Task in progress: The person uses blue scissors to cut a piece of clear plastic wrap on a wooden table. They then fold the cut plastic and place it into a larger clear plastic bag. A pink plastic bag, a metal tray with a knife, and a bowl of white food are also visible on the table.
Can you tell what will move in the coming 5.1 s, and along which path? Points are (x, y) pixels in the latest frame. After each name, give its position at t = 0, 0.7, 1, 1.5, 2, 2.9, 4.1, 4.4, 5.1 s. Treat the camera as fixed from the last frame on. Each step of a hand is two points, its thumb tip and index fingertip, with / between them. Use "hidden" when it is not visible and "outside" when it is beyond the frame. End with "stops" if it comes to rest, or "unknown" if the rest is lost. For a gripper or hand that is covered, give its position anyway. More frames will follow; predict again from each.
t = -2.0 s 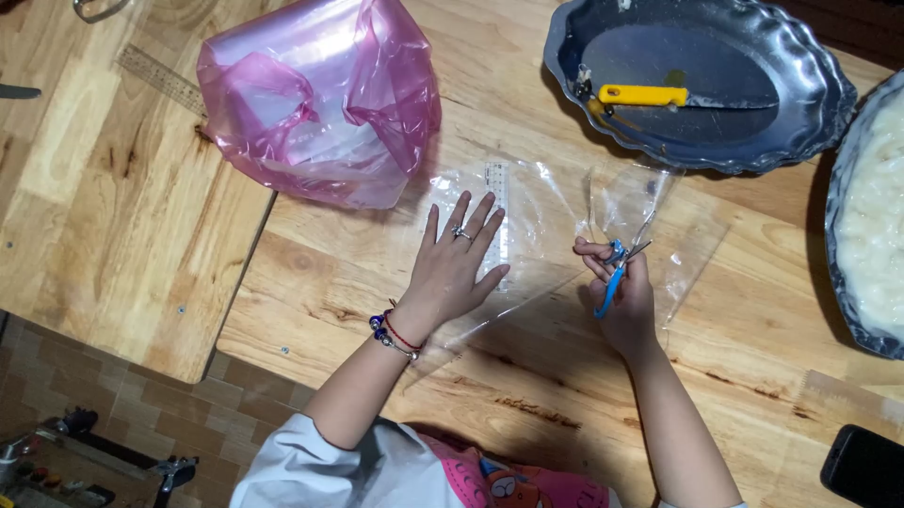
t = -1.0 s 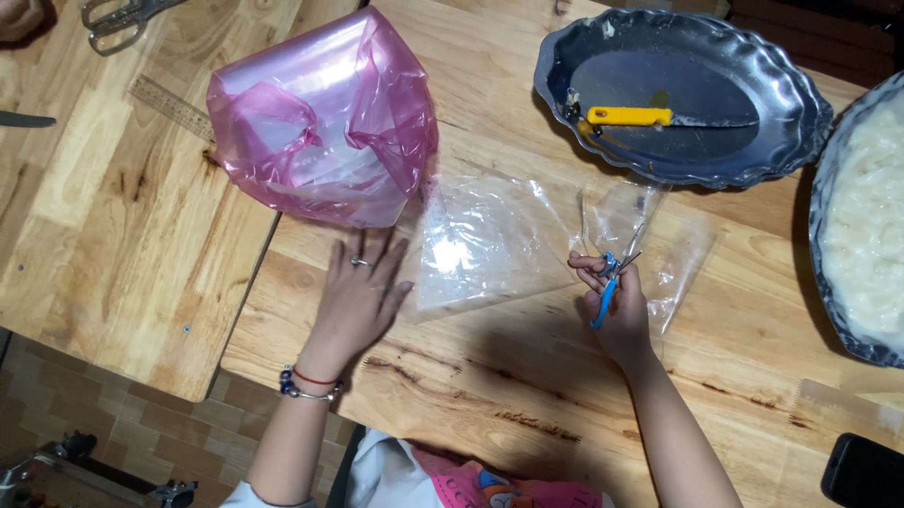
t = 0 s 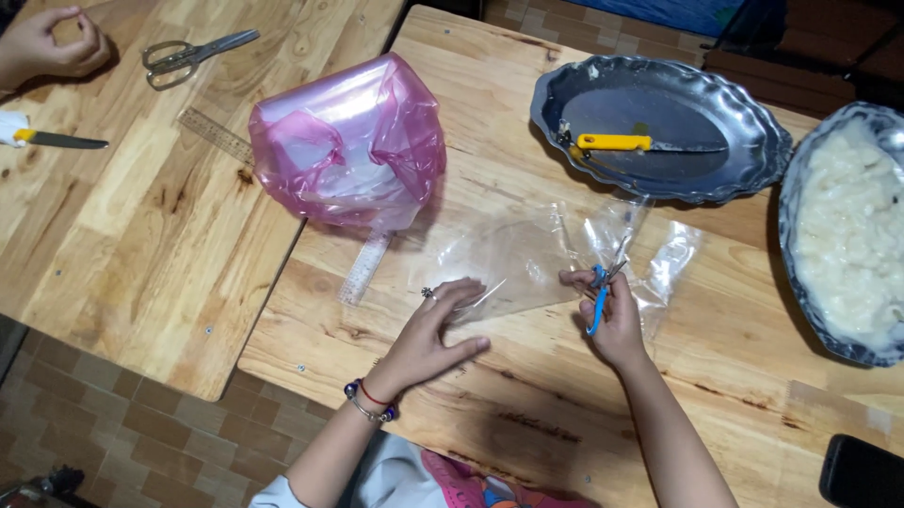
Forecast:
blue-handled scissors: (602, 289) (647, 268) (654, 268) (661, 262) (620, 267) (666, 297) (730, 311) (550, 352) (555, 334)
triangular clear plastic sheet: (501, 265) (495, 307) (494, 287) (475, 262) (470, 249) (459, 247) (512, 372) stops
clear plastic offcut strip: (650, 261) (597, 265) (596, 264) (583, 266) (583, 266) (606, 268) (641, 264) (580, 198) (631, 269)
clear plastic bag piece: hidden (493, 178) (493, 168) (489, 192) (486, 189) (472, 182) (597, 292) (542, 268) (572, 278)
left hand: (488, 348)/(486, 291) (482, 283)/(455, 296) (526, 203)/(498, 133) (499, 204)/(515, 197) (477, 182)/(492, 180) (465, 177)/(470, 182) (635, 277)/(633, 274) (569, 203)/(569, 210) (617, 247)/(616, 272)
right hand: (581, 299)/(586, 277) (627, 270)/(634, 260) (634, 272)/(637, 261) (643, 274)/(636, 264) (603, 293)/(617, 272) (653, 304)/(652, 296) (691, 325)/(711, 304) (564, 369)/(568, 342) (630, 287)/(654, 239)

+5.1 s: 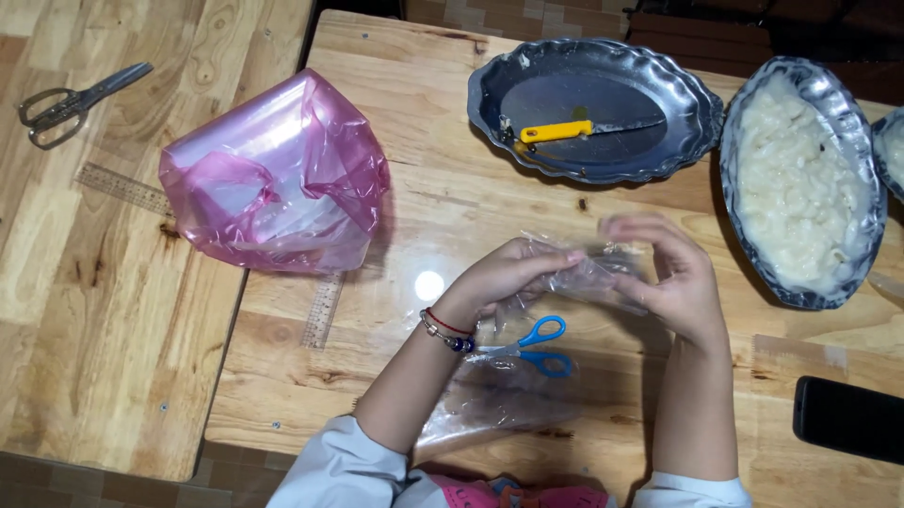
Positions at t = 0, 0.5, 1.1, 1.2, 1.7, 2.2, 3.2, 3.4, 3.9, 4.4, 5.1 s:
clear plastic offcut strip: (593, 271) (617, 240) (644, 243) (668, 223) (703, 232) (693, 223) (762, 202) (781, 213) (805, 244) (810, 350) (835, 338)
clear plastic bag piece: (537, 289) (518, 282) (550, 297) (559, 297) (567, 303) (537, 290) (544, 284) (543, 284) (528, 292) (506, 297) (486, 303)
left hand: (576, 254)/(579, 277) (551, 234)/(566, 242) (579, 315)/(584, 304) (574, 302)/(575, 299) (547, 257)/(598, 264) (540, 248)/(530, 253) (551, 260)/(525, 275) (545, 257)/(516, 269) (545, 264)/(514, 266) (510, 259)/(487, 256) (494, 281)/(472, 274)
right hand: (595, 286)/(610, 235) (658, 232)/(657, 234) (664, 257)/(665, 263) (684, 254)/(681, 253) (714, 265)/(704, 265) (704, 253)/(692, 248) (780, 223)/(766, 222) (812, 234)/(797, 235) outside/(901, 252) (891, 295)/(864, 332) (857, 316)/(837, 345)

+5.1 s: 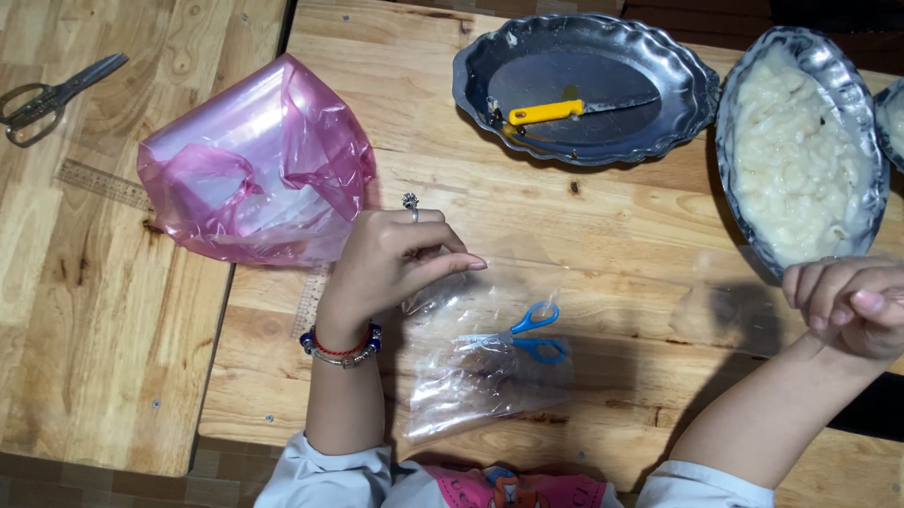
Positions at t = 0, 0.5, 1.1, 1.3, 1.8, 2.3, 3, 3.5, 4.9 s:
clear plastic bag piece: (473, 289) (434, 282) (482, 296) (464, 288) (501, 299) (525, 295) (511, 281) (523, 281) (546, 259)
left hand: (481, 267)/(459, 260) (425, 234)/(412, 242) (508, 254)/(465, 260) (493, 244)/(457, 258) (541, 270)/(501, 268) (555, 267)/(505, 256) (529, 239)/(527, 197) (530, 237)/(547, 210) (542, 230)/(534, 233)
right hand: (857, 295)/(836, 325) outside (667, 284)/(633, 287) (666, 275)/(629, 248) (635, 256)/(581, 244) (602, 248)/(538, 244) (630, 232)/(589, 213) (618, 243)/(566, 229) (617, 246)/(563, 232)

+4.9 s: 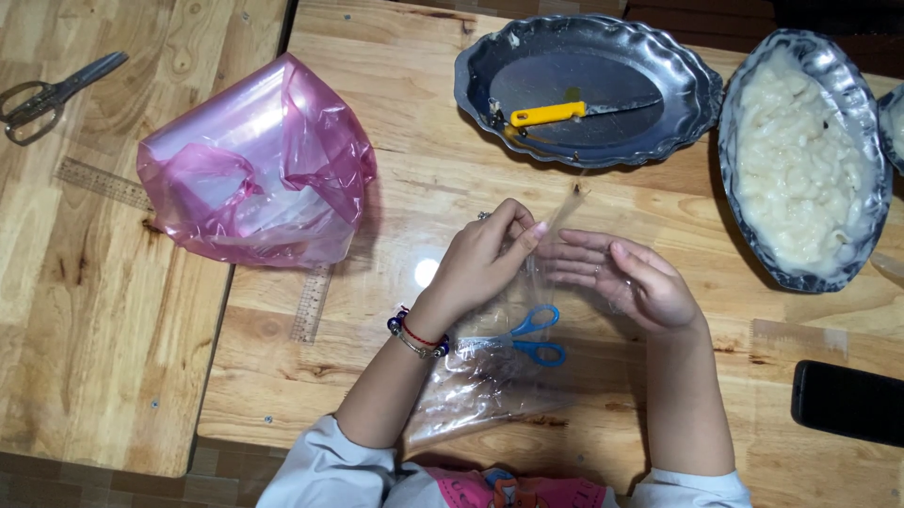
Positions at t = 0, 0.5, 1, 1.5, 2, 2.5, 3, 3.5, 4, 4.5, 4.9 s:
clear plastic bag piece: (544, 261) (529, 275) (528, 290) (543, 288) (540, 304) (534, 322) (524, 337) (527, 339) (534, 354) (524, 358) (523, 335)
left hand: (540, 232)/(532, 235) (537, 235)/(527, 222) (547, 273)/(560, 270) (552, 288)/(551, 246) (553, 322)/(553, 315) (524, 308)/(522, 304) (537, 345)/(538, 321) (536, 355)/(532, 346) (543, 355)/(539, 354) (541, 344)/(552, 354) (528, 324)/(527, 318)
right hand: (615, 249)/(561, 234) (618, 247)/(562, 231) (611, 240)/(559, 223) (627, 247)/(571, 227) (581, 300)/(542, 288) (571, 304)/(536, 289) (554, 311)/(525, 295) (563, 310)/(579, 266) (575, 329)/(557, 329) (556, 315)/(535, 295) (570, 309)/(546, 302)

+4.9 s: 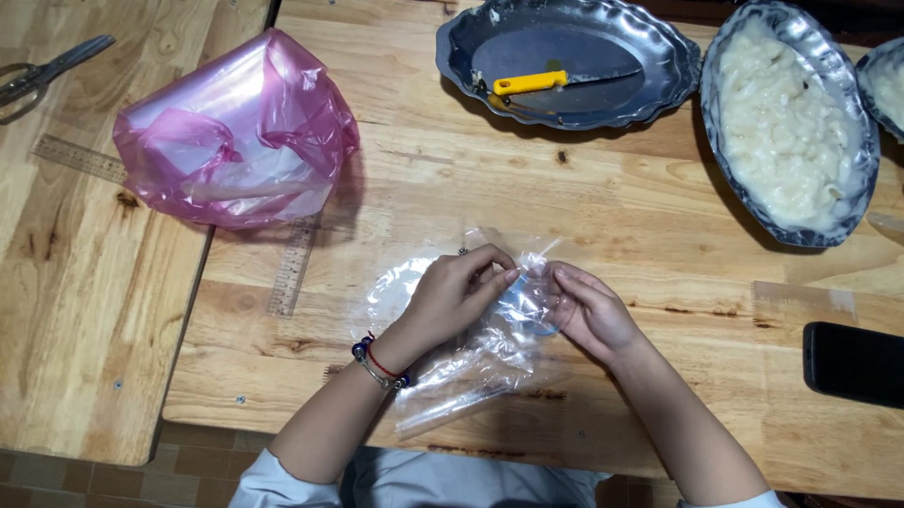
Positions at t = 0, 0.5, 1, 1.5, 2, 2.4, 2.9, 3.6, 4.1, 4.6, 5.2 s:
clear plastic bag piece: (511, 299) (511, 289) (506, 301) (521, 294) (515, 296) (514, 310) (519, 297) (522, 260) (534, 273) (525, 271) (531, 233)
left hand: (513, 276)/(513, 272) (500, 265)/(495, 265) (533, 270)/(543, 273) (543, 269)/(512, 257) (539, 244)/(570, 245) (538, 262)/(566, 267) (517, 258)/(525, 236) (516, 250)/(520, 216) (499, 240)/(526, 233) (530, 267)/(541, 242) (484, 227)/(486, 194)
right hand: (560, 276)/(535, 271) (568, 265)/(545, 265) (544, 278)/(525, 271) (544, 280)/(531, 270) (545, 284)/(546, 250) (570, 276)/(540, 279) (538, 303)/(565, 304) (550, 276)/(549, 244) (553, 279)/(530, 273) (563, 290)/(528, 265) (584, 249)/(577, 229)

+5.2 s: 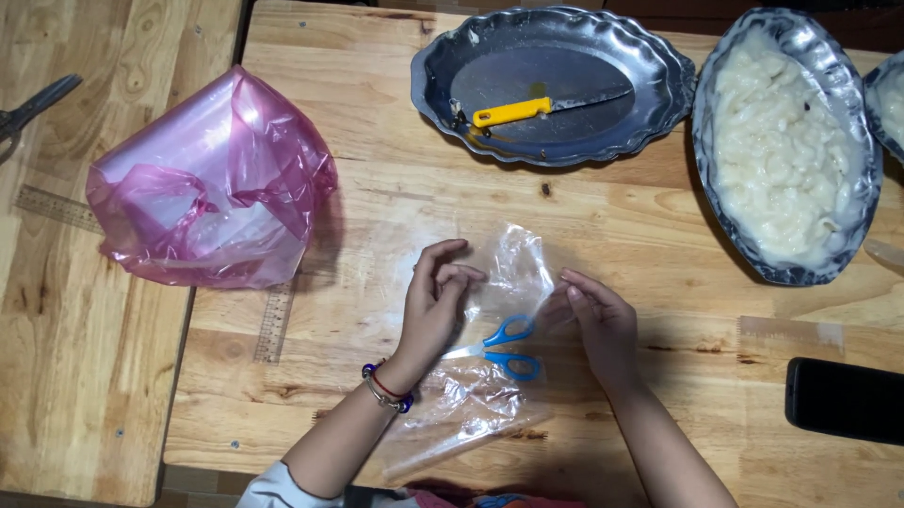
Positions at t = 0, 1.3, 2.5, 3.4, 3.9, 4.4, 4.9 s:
clear plastic bag piece: (511, 279) (516, 295) (520, 315) (518, 303) (524, 290) (398, 326) (352, 282)
left hand: (462, 279)/(464, 243) (444, 263)/(505, 268) (504, 300)/(512, 269) (474, 289)/(509, 293) (467, 277)/(479, 250) (272, 284)/(278, 274) (297, 354)/(294, 348)
right hand: (566, 291)/(559, 269) (579, 293)/(570, 295) (562, 309)/(561, 308) (567, 292)/(552, 296) (555, 302)/(578, 251) (437, 326)/(418, 270) (374, 238)/(356, 194)

